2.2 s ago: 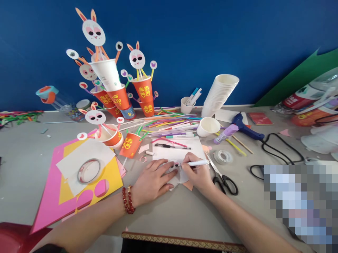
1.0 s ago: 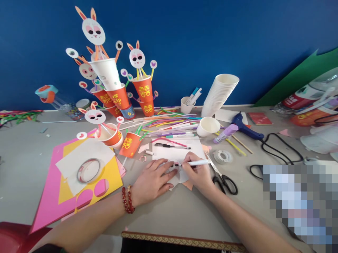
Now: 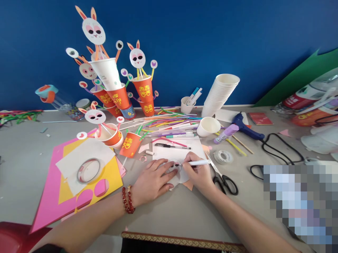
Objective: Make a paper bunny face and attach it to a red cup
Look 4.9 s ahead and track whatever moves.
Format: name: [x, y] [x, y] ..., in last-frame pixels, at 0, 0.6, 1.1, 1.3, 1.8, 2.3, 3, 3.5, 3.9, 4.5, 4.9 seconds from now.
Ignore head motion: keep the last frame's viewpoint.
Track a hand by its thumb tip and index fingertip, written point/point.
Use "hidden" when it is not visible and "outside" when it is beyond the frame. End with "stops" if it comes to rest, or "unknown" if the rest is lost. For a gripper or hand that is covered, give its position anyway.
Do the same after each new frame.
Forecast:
white marker with black tip: [196, 163] [196, 163] [197, 163] [196, 163] [197, 163] [197, 162] [200, 161] [206, 164] [238, 158] [216, 165] [213, 170]
white marker cap: [149, 153] [149, 153] [149, 153] [149, 153] [149, 153] [149, 153] [149, 153] [149, 153] [149, 153] [151, 150] [174, 166]
left hand: [172, 185]/[178, 171] [172, 185]/[178, 171] [172, 185]/[178, 171] [173, 185]/[179, 171] [173, 185]/[179, 171] [172, 185]/[178, 171] [170, 183]/[178, 170] [170, 182]/[177, 172] [170, 180]/[175, 171] [153, 156]/[156, 156] [176, 168]/[179, 166]
right hand: [185, 163]/[187, 168] [184, 163]/[187, 168] [185, 163]/[188, 168] [185, 163]/[187, 168] [185, 163]/[188, 168] [185, 163]/[188, 168] [186, 156]/[186, 157] [192, 156]/[189, 152] [222, 150]/[219, 154] [202, 160]/[202, 165] [200, 164]/[198, 170]

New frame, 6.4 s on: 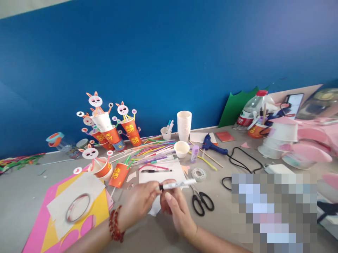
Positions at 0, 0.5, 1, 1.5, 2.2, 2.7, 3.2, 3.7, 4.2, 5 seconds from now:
white marker with black tip: [178, 185] [178, 164] [185, 165] stops
white marker cap: [156, 188] [165, 164] [171, 166] stops
black gel pen: [156, 171] [156, 171] [159, 171] [162, 171] [172, 179] [172, 189] [205, 174] [180, 179] [177, 185] [177, 190]
clear pen cap with black clip: [145, 171] [146, 171] [147, 171] [149, 172] [156, 183] [156, 197] [142, 219] hidden hidden [140, 178]
left hand: [157, 190]/[158, 197] [167, 165]/[166, 166] [175, 165]/[175, 161] [147, 179]/[150, 180] [158, 185]/[161, 184] [158, 199]/[156, 203] [141, 209]/[136, 230] [145, 188]/[147, 183] [153, 207]/[158, 195] [153, 206]/[158, 195]
right hand: [167, 191]/[162, 190] [156, 197]/[152, 198] [156, 198]/[151, 201] [178, 166]/[175, 167] [161, 179]/[162, 183] [159, 185]/[163, 195] [190, 166]/[187, 179] [165, 175]/[164, 179] [162, 184]/[163, 184] [163, 188]/[165, 193]

